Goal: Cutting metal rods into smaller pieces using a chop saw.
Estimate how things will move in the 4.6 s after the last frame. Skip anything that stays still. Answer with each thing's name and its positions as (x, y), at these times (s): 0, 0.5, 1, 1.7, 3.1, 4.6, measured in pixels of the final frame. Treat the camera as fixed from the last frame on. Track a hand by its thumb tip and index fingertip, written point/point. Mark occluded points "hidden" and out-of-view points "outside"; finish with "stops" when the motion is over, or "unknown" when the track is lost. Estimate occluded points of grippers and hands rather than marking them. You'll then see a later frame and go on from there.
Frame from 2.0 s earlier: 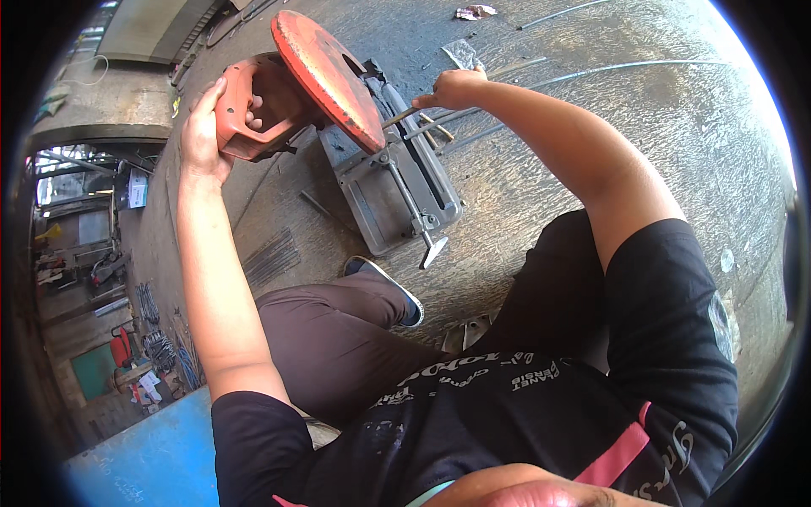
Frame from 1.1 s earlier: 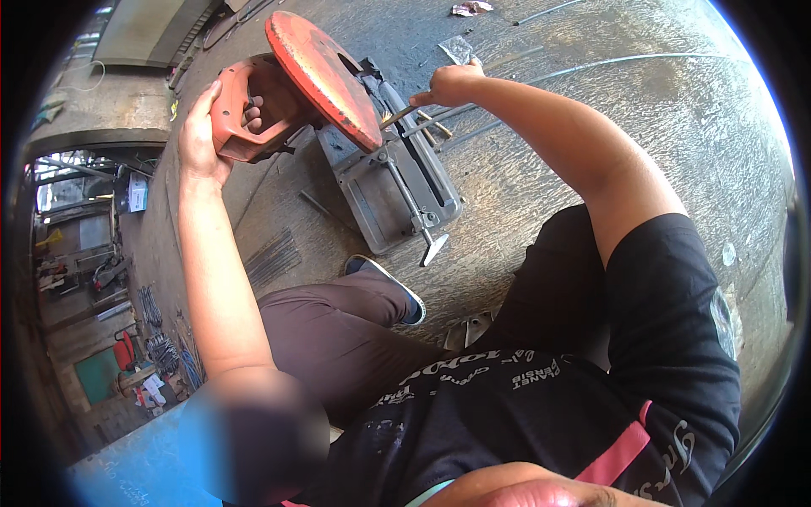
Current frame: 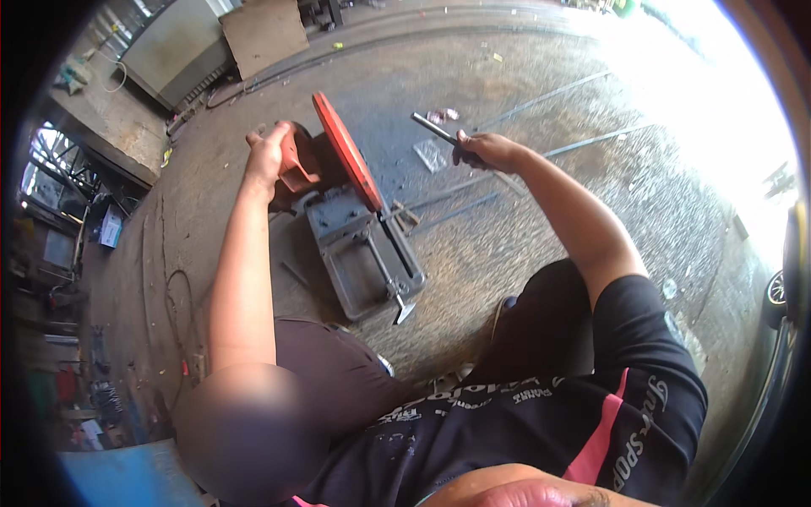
short metal rod: (471, 151) (365, 159) (297, 226) (347, 155) (401, 181) (408, 238)
left hand: (284, 124)/(273, 126) (292, 131)/(322, 112) (253, 196)/(265, 198) (294, 230)/(301, 203) (276, 144)/(266, 129) (281, 129)/(292, 128)
right hand: (455, 138)/(456, 164) (375, 126)/(355, 164) (324, 239)/(315, 218) (339, 181)/(348, 186) (396, 164)/(391, 171) (402, 240)/(406, 240)

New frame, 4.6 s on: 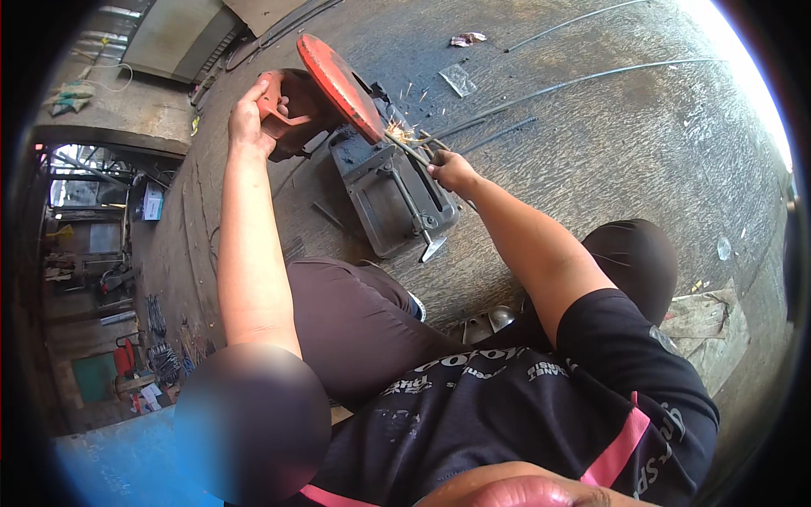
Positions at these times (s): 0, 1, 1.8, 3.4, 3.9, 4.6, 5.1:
short metal rod: (433, 169) (470, 99) (444, 101) stops
left hand: (265, 82)/(280, 77) (259, 77)/(280, 78) (259, 87)/(269, 88) stops
right hand: (426, 171)/(432, 171) (435, 100)/(446, 108) (418, 113)/(427, 117) stops

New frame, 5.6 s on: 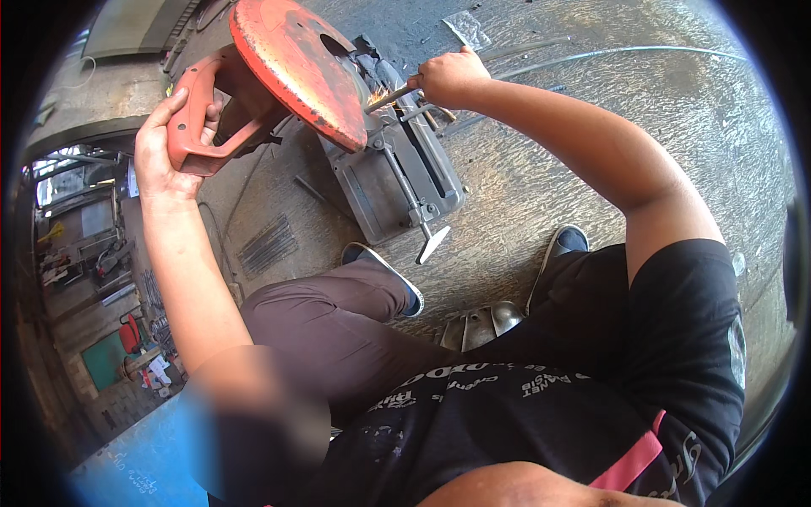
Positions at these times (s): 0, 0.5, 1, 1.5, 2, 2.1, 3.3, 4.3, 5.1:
short metal rod: (454, 71) (452, 71) (452, 72) (452, 73) (451, 71) (451, 71) (452, 71) (488, 27) (159, 360)
left hand: (182, 92)/(198, 83) (180, 93)/(198, 83) (181, 92)/(198, 82) (181, 92)/(199, 82) (181, 92)/(199, 84) (181, 92)/(200, 83) (182, 91)/(203, 79) (171, 79)/(200, 74) (100, 379)/(108, 337)
right hand: (423, 84)/(425, 85) (420, 84)/(429, 85) (418, 84)/(428, 86) (418, 82)/(425, 83) (421, 81)/(426, 83) (419, 83)/(425, 83) (418, 82)/(427, 84) (454, 17)/(479, 38) (135, 345)/(188, 342)

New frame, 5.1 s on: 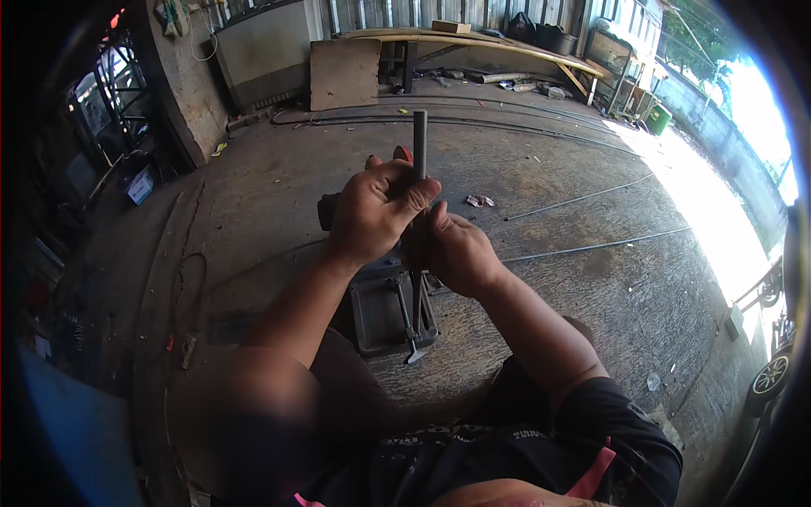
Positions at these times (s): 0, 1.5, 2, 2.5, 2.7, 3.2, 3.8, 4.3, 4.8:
short metal rod: (418, 222) (445, 312) (445, 312) (444, 315) (443, 315) (443, 313) (445, 312) (442, 311) (438, 306)
left hand: (435, 189)/(430, 191) (360, 160)/(379, 176) (357, 156)/(375, 172) (352, 152)/(346, 163) (351, 151)/(344, 162) (343, 155)/(335, 166) (354, 153)/(359, 168) (363, 155)/(371, 169) (371, 158)/(380, 168)
right hand: (436, 205)/(413, 236) (434, 285)/(433, 295) (432, 287)/(432, 293) (428, 290)/(432, 293) (428, 290)/(432, 292) (434, 285)/(425, 293) (429, 288)/(430, 290) (429, 287)/(431, 288) (424, 294)/(431, 290)

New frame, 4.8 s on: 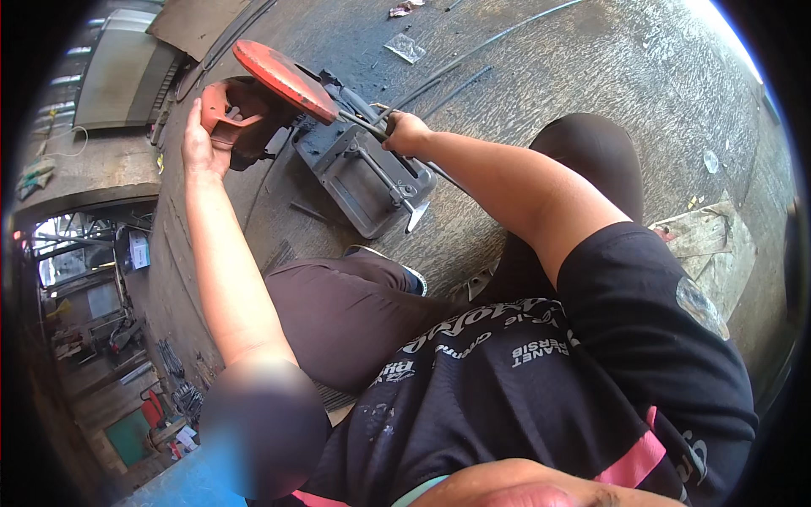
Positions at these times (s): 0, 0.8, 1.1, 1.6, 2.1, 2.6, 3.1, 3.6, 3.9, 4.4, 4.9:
short metal rod: (408, 151) (412, 153) (410, 155) (411, 150) (410, 157) (410, 159) (416, 156) (410, 156) (412, 151) (410, 136) (426, 135)
right hand: (383, 148)/(389, 138) (381, 140)/(385, 138) (378, 138)/(384, 143) (382, 140)/(385, 135) (382, 136)/(379, 144) (382, 135)/(378, 146) (383, 144)/(386, 142) (374, 134)/(377, 144) (374, 138)/(382, 140) (388, 135)/(388, 125) (399, 118)/(406, 120)

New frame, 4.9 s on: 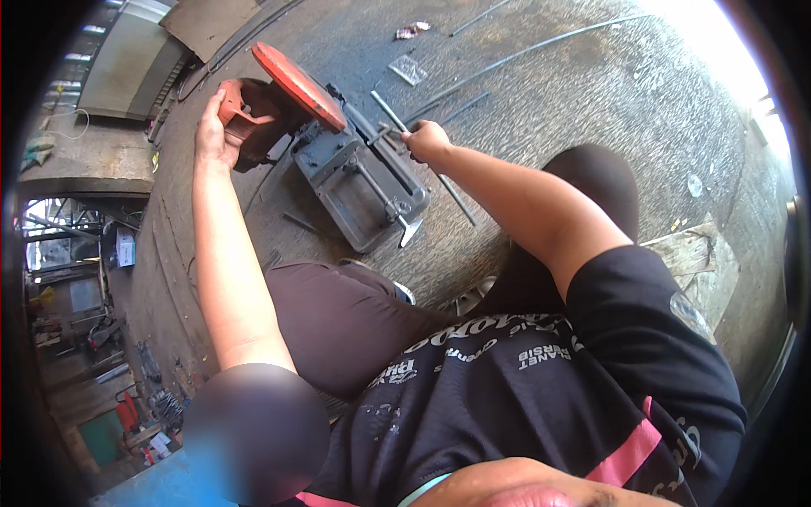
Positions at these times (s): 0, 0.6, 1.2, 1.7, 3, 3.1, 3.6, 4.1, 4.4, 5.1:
short metal rod: (424, 153) (339, 119) (296, 142) (279, 172) (280, 151) (342, 43) outside (242, 53) (246, 58) (156, 208)
left hand: (223, 90)/(238, 92) (317, 89)/(334, 79) (124, 149)/(224, 42) (79, 234)/(157, 55) (91, 188)/(170, 49) (90, 188)/(147, 70) (99, 178)/(145, 77) (71, 205)/(101, 61) (73, 211)/(99, 70) (108, 213)/(120, 208)
right hand: (400, 135)/(407, 138) (339, 102)/(331, 106) (326, 167)/(327, 165) (311, 206)/(325, 192) (308, 177)/(306, 175) (338, 53)/(328, 52) outside (292, 15)/(278, 34) (294, 24)/(272, 41) (172, 221)/(178, 207)

